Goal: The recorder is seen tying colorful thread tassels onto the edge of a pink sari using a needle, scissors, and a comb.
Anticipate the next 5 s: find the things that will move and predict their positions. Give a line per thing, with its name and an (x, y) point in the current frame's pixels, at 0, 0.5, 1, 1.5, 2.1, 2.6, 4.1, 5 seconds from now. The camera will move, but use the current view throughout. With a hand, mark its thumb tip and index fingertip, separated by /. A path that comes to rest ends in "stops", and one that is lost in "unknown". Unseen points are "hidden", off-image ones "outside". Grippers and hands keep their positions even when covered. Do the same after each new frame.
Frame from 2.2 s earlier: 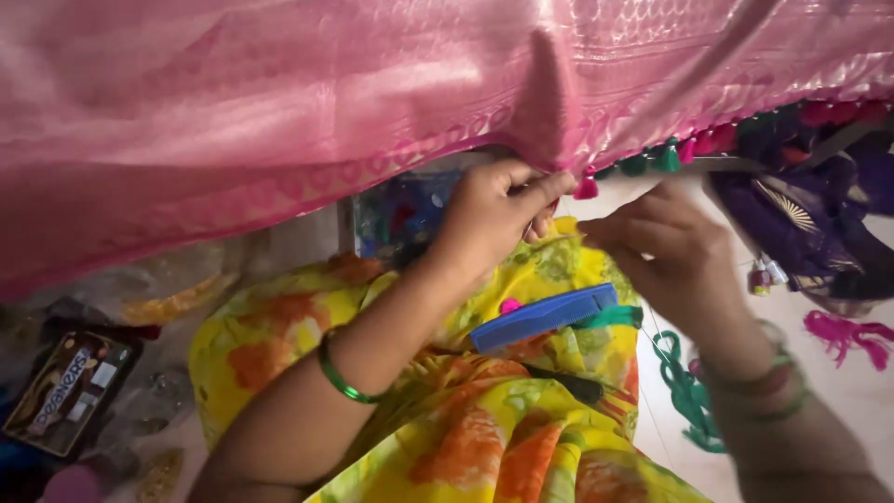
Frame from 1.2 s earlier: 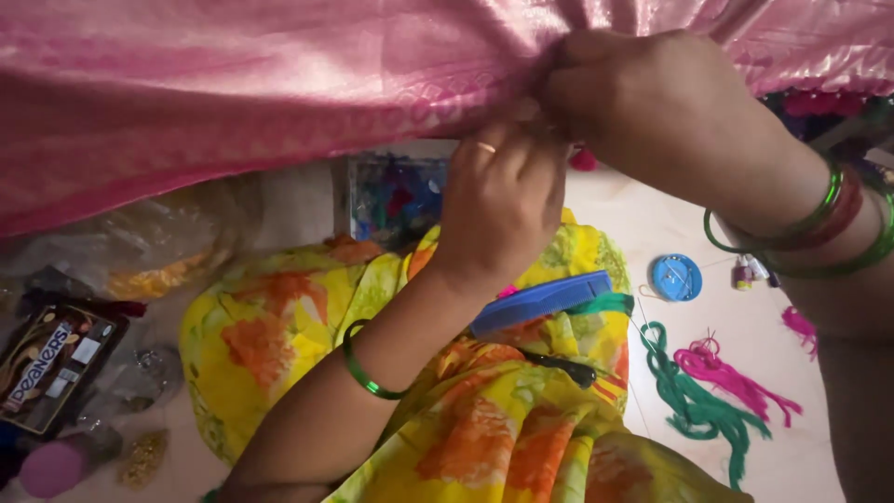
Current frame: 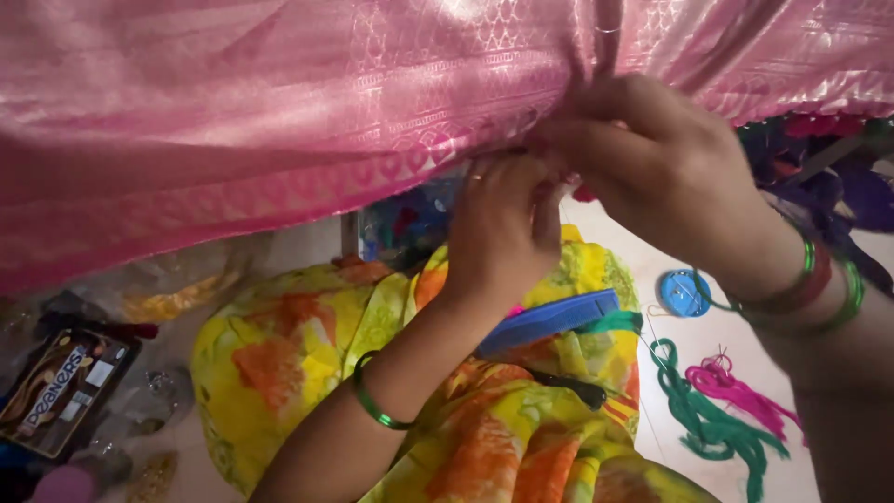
pink silk sari: (419, 84) (443, 92) (437, 108) (444, 98) (448, 90) (442, 94) (438, 107) (467, 98)
left hand: (558, 192)/(556, 179) (567, 198)/(568, 190) (568, 191)/(573, 178) (573, 195)/(570, 188) (572, 201)/(557, 196) (577, 204)/(568, 200) (576, 221)/(577, 211) (575, 212)/(585, 193)
right hand: (566, 156)/(547, 135) (626, 246)/(601, 231) (582, 172)/(560, 150) (600, 181)/(599, 180) (595, 190)/(590, 192) (582, 187)/(593, 185) (633, 177)/(633, 180) (621, 211)/(631, 194)

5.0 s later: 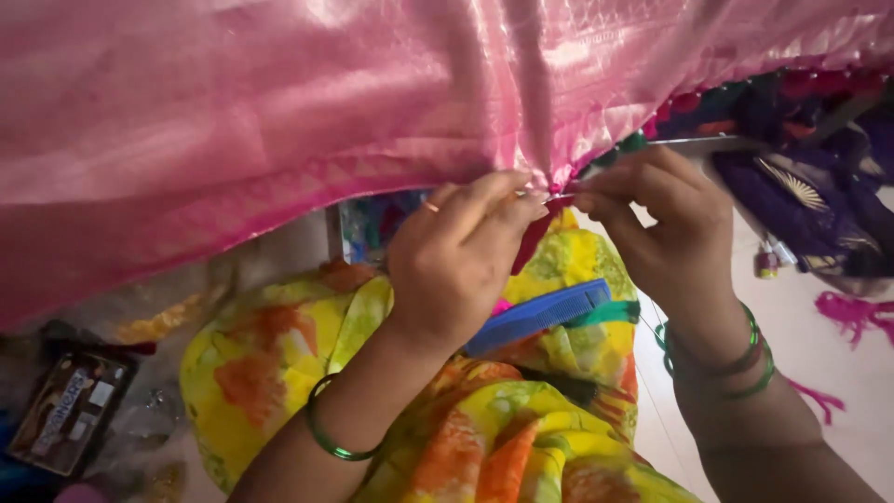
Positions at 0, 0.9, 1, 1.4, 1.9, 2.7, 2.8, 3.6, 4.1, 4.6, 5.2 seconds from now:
pink silk sari: (405, 95) (390, 100) (388, 102) (378, 108) (375, 131) (373, 116) (371, 116) (376, 106) (387, 98) (383, 135) (400, 116)
pink thread bundle: (534, 235) hidden hidden hidden hidden hidden hidden hidden (538, 217) (534, 208) (531, 199)
left hand: (525, 206)/(532, 186) (552, 201)/(544, 195) (551, 203)/(550, 186) (535, 191)/(529, 188) (535, 200)/(520, 178) (530, 215)/(523, 212) (542, 215)/(533, 197) (552, 221)/(544, 213) (511, 183)/(522, 178) (539, 216)/(533, 217) (527, 218)/(522, 213)
right hand: (583, 199)/(590, 181) (578, 218)/(566, 206) (588, 205)/(578, 199) (550, 177)/(569, 152) (557, 178)/(545, 171) (554, 189)/(541, 190) (560, 192)/(552, 187) (567, 233)/(581, 196) (585, 194)/(607, 191) (546, 271)/(543, 266) (624, 443)/(599, 429)

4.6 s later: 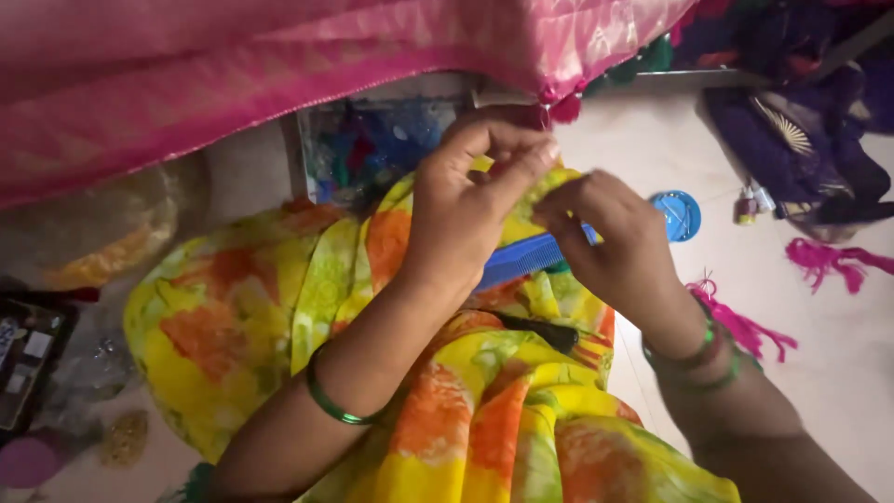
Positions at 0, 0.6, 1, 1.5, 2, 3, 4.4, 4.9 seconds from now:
pink silk sari: (363, 49) (360, 39) outside outside outside outside (338, 10) (396, 36)
black-handled scissors: (545, 331) (556, 352) (583, 351) (635, 252) (670, 230) (641, 148) (563, 333) (563, 333)
pink thread bundle: (546, 142) (539, 132) (530, 123) (515, 119) (497, 174) (502, 175) hidden (685, 214)
left hand: (548, 153)/(541, 155) (535, 155)/(529, 150) (532, 152)/(527, 150) (493, 152)/(488, 150) (508, 105)/(511, 87) (513, 143)/(528, 147) (479, 123)/(456, 74) (560, 123)/(552, 68)
right hand: (549, 218)/(547, 212) (614, 391)/(589, 378) (626, 384)/(595, 361) (683, 320)/(673, 273) (691, 306)/(703, 273) (677, 237)/(697, 183) (611, 111)/(614, 100) (724, 186)/(728, 172)

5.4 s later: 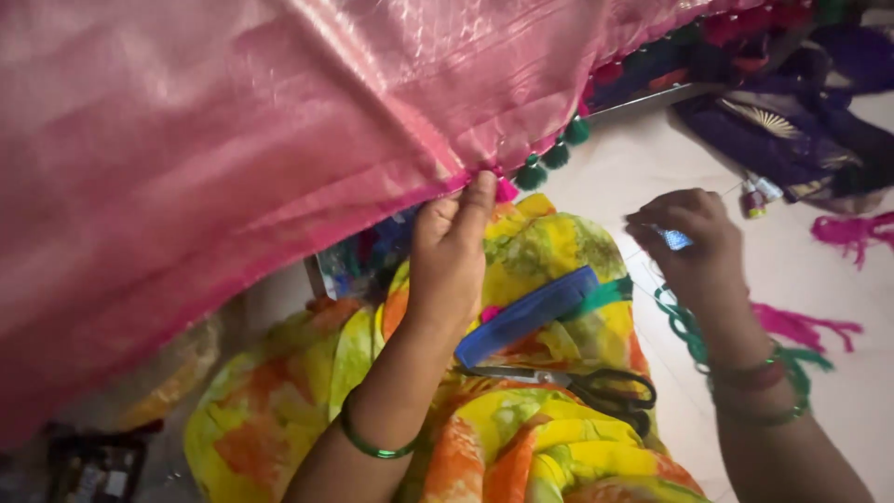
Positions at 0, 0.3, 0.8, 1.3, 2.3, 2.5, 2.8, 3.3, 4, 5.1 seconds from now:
pink silk sari: (342, 126) (321, 130) stops
blue comb: (528, 317) (528, 317) (528, 317) (528, 317) (515, 305) (520, 317) (594, 292) (641, 249) (641, 185) (586, 262)
pink thread bundle: (652, 210) (643, 200) (625, 182) (553, 239) (432, 289) (423, 285) (482, 267) (558, 243) (560, 249) (557, 255)
left hand: (475, 175)/(500, 191) (554, 296)/(526, 214) (430, 284)/(423, 281) (500, 285)/(488, 284) (438, 239)/(450, 228) (415, 233)/(424, 224) (532, 237)/(547, 220) (515, 243)/(522, 241) (524, 293)/(529, 296) (511, 300)/(515, 305)
right hand: (642, 231)/(638, 214) (523, 263)/(520, 244) (802, 124)/(774, 129) (683, 126)/(682, 133) (555, 291)/(541, 273) (562, 307)/(545, 292) (635, 285)/(633, 270) (669, 265)/(667, 253) (669, 237)/(668, 232) (639, 281)/(629, 279)

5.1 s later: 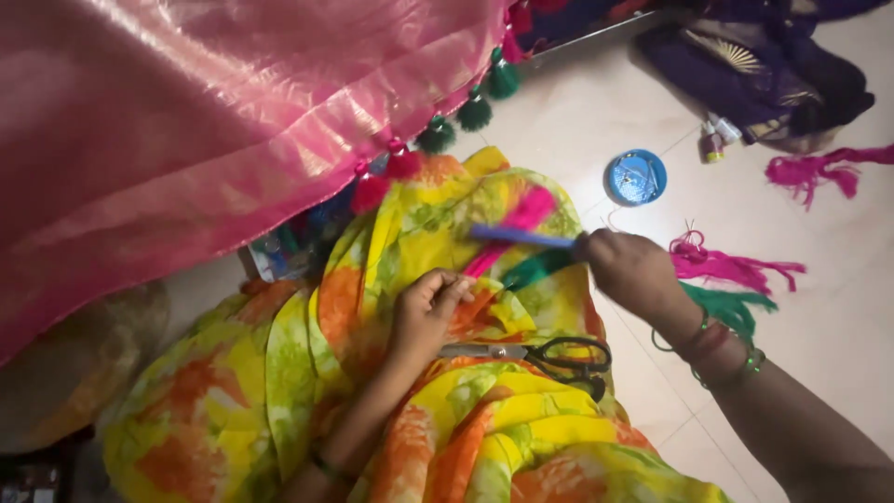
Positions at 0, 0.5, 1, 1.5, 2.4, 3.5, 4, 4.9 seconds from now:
pink silk sari: (251, 112) (251, 112) (251, 112) (251, 112) (251, 112) (264, 105) (256, 109) (254, 137)
blue comb: (538, 239) (591, 189) (502, 305) (451, 332) stops
pink thread bundle: (508, 233) (503, 236) (305, 249) (249, 288) (476, 217) hidden hidden (418, 183)
sewing needle: hidden hidden hidden hidden hidden hidden (408, 174) (479, 79)
left hand: (463, 285)/(468, 288) (454, 286)/(461, 289) (237, 241)/(238, 225) (218, 291)/(214, 287) (393, 292)/(376, 293) (379, 233)/(376, 207) (386, 219)/(408, 206) (388, 173)/(427, 155)
right hand: (594, 253)/(583, 252) (621, 217)/(629, 211) (562, 317)/(547, 290) (530, 265)/(511, 257) (684, 60)/(668, 71) (456, 214)/(444, 215) (416, 223)/(411, 210) (448, 102)/(462, 107)

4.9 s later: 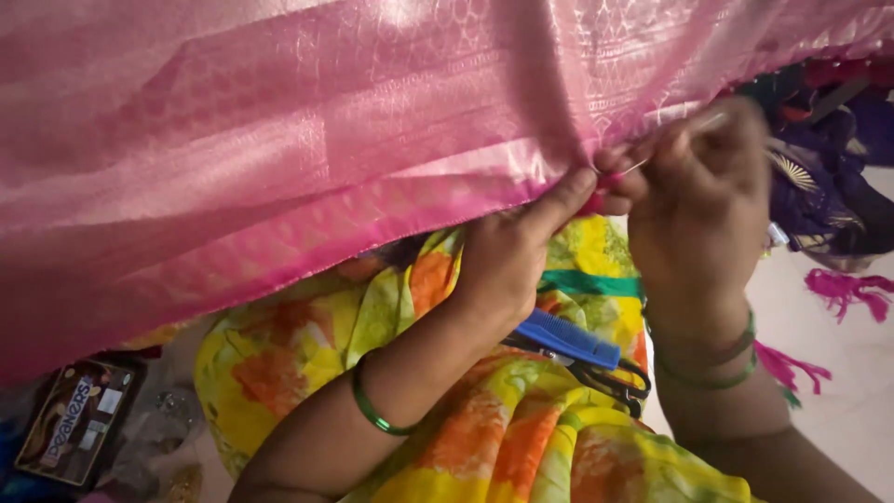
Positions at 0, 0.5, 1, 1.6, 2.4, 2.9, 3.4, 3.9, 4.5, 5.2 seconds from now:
pink silk sari: (391, 123) (396, 99) (403, 97) (403, 91) (388, 112) (393, 119) (384, 103) (376, 98) (378, 105) (399, 112)
blue comb: (559, 337) (559, 337) (559, 337) (559, 337) (559, 337) (519, 316) (666, 224) (661, 262) (542, 332) (532, 311)
pink thread bundle: (603, 193) (681, 87) (716, 247) (556, 203) (551, 230) (553, 210) (481, 252) (536, 223) (540, 216) (548, 238)
left hand: (581, 178)/(603, 174) (561, 152)/(579, 143) (558, 200)/(570, 176) (552, 201)/(571, 201) (572, 184)/(556, 175) (572, 168)/(574, 173) (547, 171)/(550, 186) (540, 168)/(551, 185) (553, 181)/(535, 217) (553, 221)/(533, 200)
right hand: (668, 136)/(678, 143) (818, 82)/(830, 73) unknown

